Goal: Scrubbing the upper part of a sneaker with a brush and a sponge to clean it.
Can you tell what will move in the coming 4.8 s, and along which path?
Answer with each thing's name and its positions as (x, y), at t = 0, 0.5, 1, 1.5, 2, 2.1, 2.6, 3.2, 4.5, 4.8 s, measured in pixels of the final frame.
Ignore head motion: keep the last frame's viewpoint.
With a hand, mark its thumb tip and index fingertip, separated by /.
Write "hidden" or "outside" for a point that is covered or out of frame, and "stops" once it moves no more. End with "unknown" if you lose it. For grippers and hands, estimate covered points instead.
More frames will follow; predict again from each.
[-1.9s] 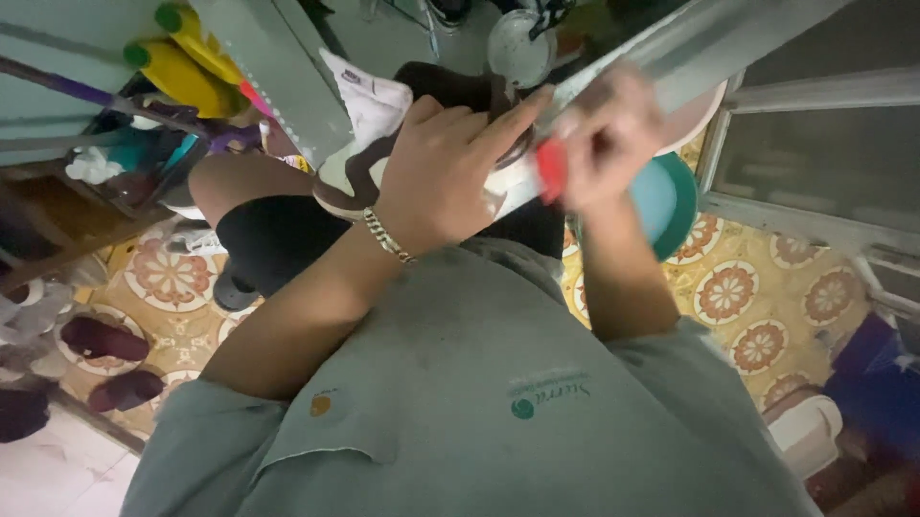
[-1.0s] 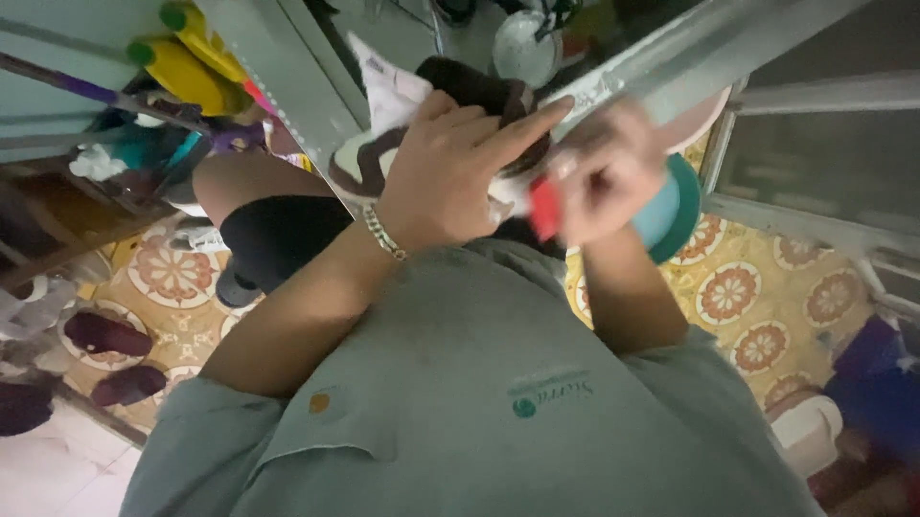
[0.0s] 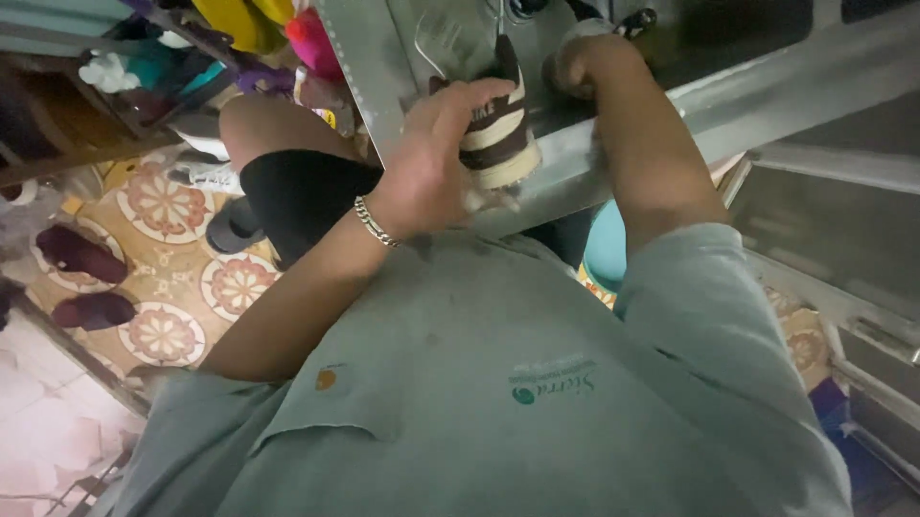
brown and white Nike sneaker: (482, 101) (515, 111) (507, 116) (500, 107) (509, 115) (495, 107) (497, 110) (492, 114) stops
red scrub brush with white bristles: (572, 69) (631, 67) (691, 79) (541, 170) (580, 137) (545, 157) (569, 135) (550, 147) (564, 169) (546, 189)
left hand: (519, 205)/(501, 92) (531, 183)/(560, 100) (522, 205)/(548, 103) (549, 175)/(571, 106) (532, 204)/(554, 111) (538, 174)/(557, 114) (524, 190)/(537, 108) (512, 203)/(541, 132) (546, 185)/(501, 163) (557, 191)/(508, 161)
right hand: (576, 85)/(581, 87) (633, 101)/(669, 42) (682, 114)/(722, 59) (558, 131)/(575, 155) (590, 109)/(596, 136) (559, 125)/(567, 153) (584, 106)/(587, 137) (564, 109)/(567, 134) (584, 141)/(580, 175) (563, 154)/(573, 177)

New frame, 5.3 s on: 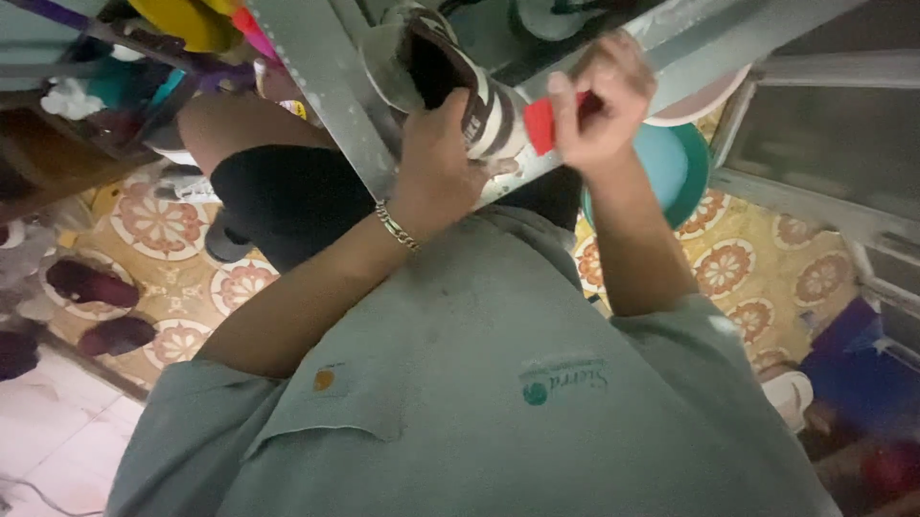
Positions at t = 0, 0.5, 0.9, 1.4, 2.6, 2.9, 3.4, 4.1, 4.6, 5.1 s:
brown and white Nike sneaker: (450, 86) (450, 90) (450, 86) (452, 86) (404, 98) (416, 104) (414, 108) (424, 98) stops
red scrub brush with white bristles: (549, 121) (540, 144) (545, 135) (550, 122) outside outside outside (495, 75) (495, 84) (491, 100)
left hand: (532, 169)/(471, 128) (518, 161)/(468, 145) (477, 161)/(468, 135) (484, 169)/(470, 122) (425, 227)/(361, 114) (404, 213)/(358, 116) (415, 191)/(368, 160) (440, 177)/(405, 127) (437, 184)/(401, 136) (448, 181)/(404, 131)
right hand: (553, 80)/(565, 111) (549, 98)/(564, 126) (549, 106)/(554, 135) (549, 89)/(563, 117) outside (540, 9)/(545, 12) outside (485, 112)/(485, 92) (488, 110)/(481, 91) (482, 126)/(480, 104)

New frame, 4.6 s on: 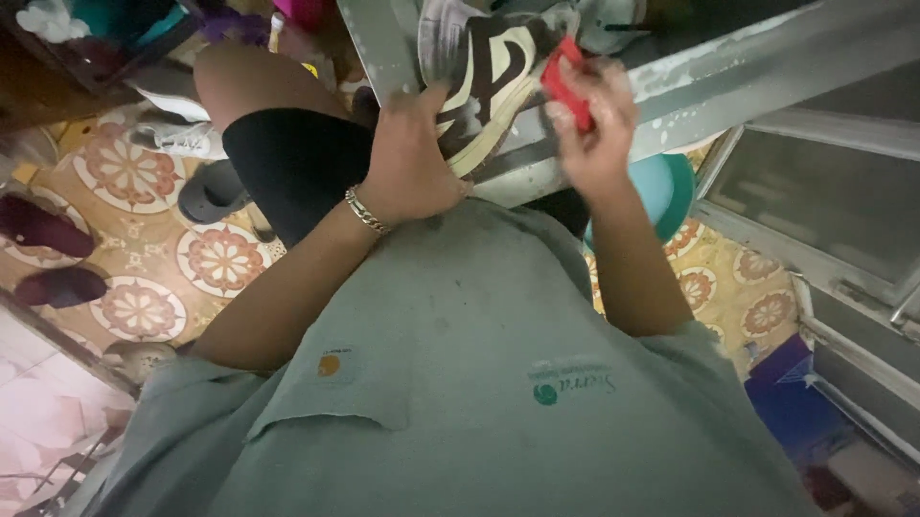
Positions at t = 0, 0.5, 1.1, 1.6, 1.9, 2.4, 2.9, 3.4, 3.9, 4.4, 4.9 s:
brown and white Nike sneaker: (489, 83) (490, 80) (495, 82) (499, 82) (497, 83) (501, 82) (503, 83) (503, 79) (475, 119) (456, 126) (456, 123)
red scrub brush with white bristles: (565, 83) (558, 99) (530, 131) (540, 120) (527, 135) (542, 122) (529, 145) (506, 173) (524, 157) (561, 106) (580, 77)
left hand: (480, 174)/(457, 119) (494, 173)/(461, 114) (466, 165)/(447, 140) (480, 155)/(457, 142) (483, 158)/(463, 130) (479, 169)/(471, 137) (475, 157)/(465, 135) (475, 168)/(460, 139) (441, 206)/(419, 178) (446, 207)/(432, 152) (426, 220)/(426, 155)
right hand: (552, 108)/(548, 88) (543, 123)/(546, 100) (524, 148)/(524, 122) (523, 154)/(526, 125) (518, 149)/(521, 145) (520, 163)/(525, 132) (517, 173)/(520, 147) (499, 189)/(501, 158) (544, 163)/(554, 149) (549, 126)/(570, 108) (564, 104)/(572, 89)

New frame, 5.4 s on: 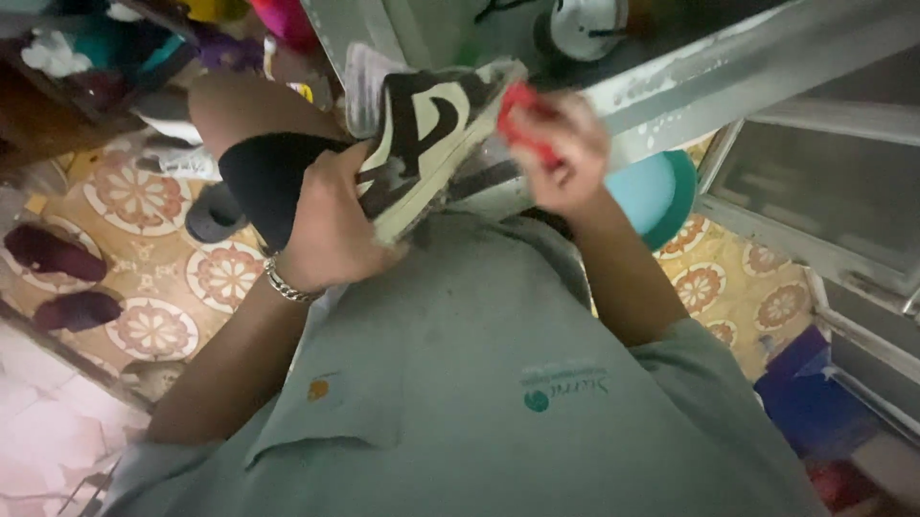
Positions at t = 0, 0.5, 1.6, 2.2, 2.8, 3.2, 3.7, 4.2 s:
brown and white Nike sneaker: (427, 141) (424, 134) (462, 115) (474, 110) (478, 111) (511, 142) (508, 159) (502, 159)
red scrub brush with white bristles: (525, 124) (517, 121) (676, 17) (561, 121) (529, 143) (643, 88) (679, 144) (642, 180)
left hand: (405, 226)/(388, 182) (404, 230)/(382, 166) (446, 163)/(453, 89) (475, 152)/(477, 84) (483, 154)/(473, 86) (489, 183)/(508, 118) (574, 171)/(601, 143) (590, 159)/(598, 147)
right hand: (521, 140)/(522, 110) (513, 132)/(512, 107) (663, 39)/outside (574, 85)/(572, 103) (549, 93)/(549, 106) (671, 68)/(648, 62) (718, 99)/(704, 116) (675, 126)/(670, 154)

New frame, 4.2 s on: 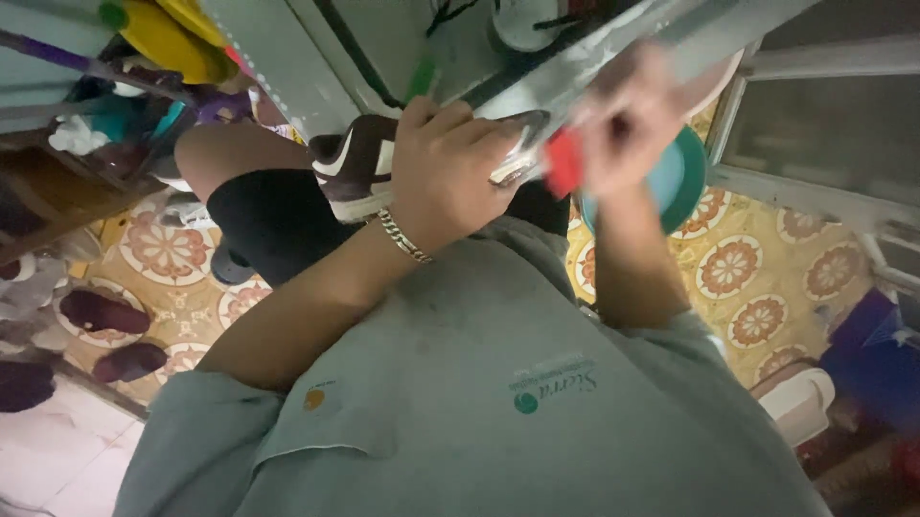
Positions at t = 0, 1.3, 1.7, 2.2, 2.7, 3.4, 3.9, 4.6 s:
brown and white Nike sneaker: (427, 161) (450, 121) (471, 113) (446, 117) (430, 118) (416, 129) (378, 128) (375, 101)
red scrub brush with white bristles: (565, 158) (576, 170) (510, 212) (544, 140) (503, 187) (507, 129) (536, 13) (526, 16)
left hand: (514, 146)/(518, 133) (532, 145)/(539, 124) (538, 154)/(525, 116) (501, 162)/(490, 143) (483, 168)/(474, 146) (457, 197)/(439, 168) (418, 135)/(376, 85) (328, 33)/(408, 18)
right hand: (578, 98)/(591, 127) (632, 105)/(631, 133) (563, 144)/(560, 175) (559, 97)/(568, 131) (503, 139)/(523, 161) (522, 85)/(533, 113) (529, 14)/outside (540, 33)/outside

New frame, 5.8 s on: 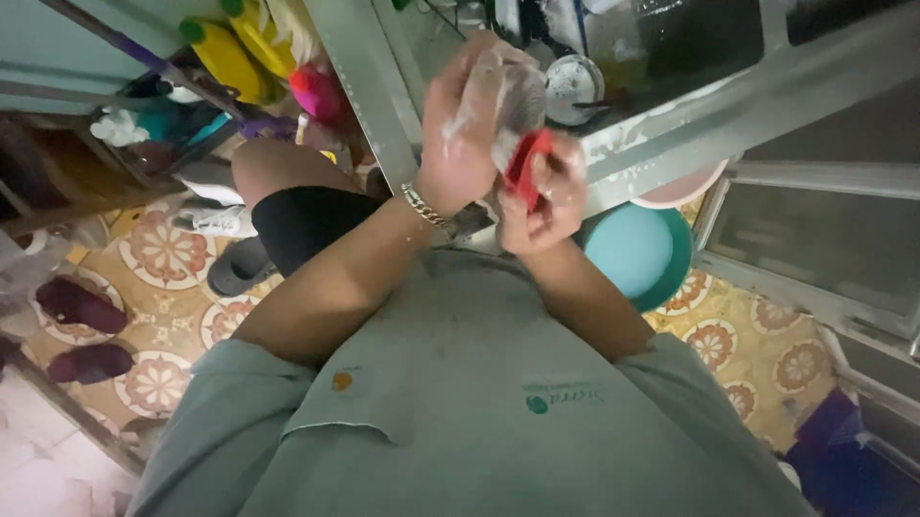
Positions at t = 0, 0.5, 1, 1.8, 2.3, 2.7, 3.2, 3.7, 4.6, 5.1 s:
brown and white Nike sneaker: (503, 129) (487, 138) (460, 188) (441, 217) (446, 223) (445, 219) (446, 228) (448, 219) (453, 206) (464, 197)
red scrub brush with white bristles: (523, 165) (545, 141) (513, 171) (513, 185) (501, 195) (489, 208) (492, 186) (494, 167) (517, 179) (468, 266)
left hand: (497, 64)/(518, 68) (452, 107)/(489, 81) (446, 196)/(430, 149) (433, 246)/(406, 181) (457, 267)/(422, 179) (453, 264)/(417, 185) (464, 258)/(428, 176) (474, 251)/(434, 168) (433, 231)/(422, 169) (416, 215)/(427, 165)
right hand: (521, 167)/(541, 156) (536, 162)/(551, 140) (510, 188)/(519, 166) (497, 204)/(510, 188) (502, 202)/(505, 193) (487, 219)/(486, 198) (490, 204)/(491, 190) (484, 200)/(478, 184) (509, 205)/(508, 186) (479, 279)/(468, 255)

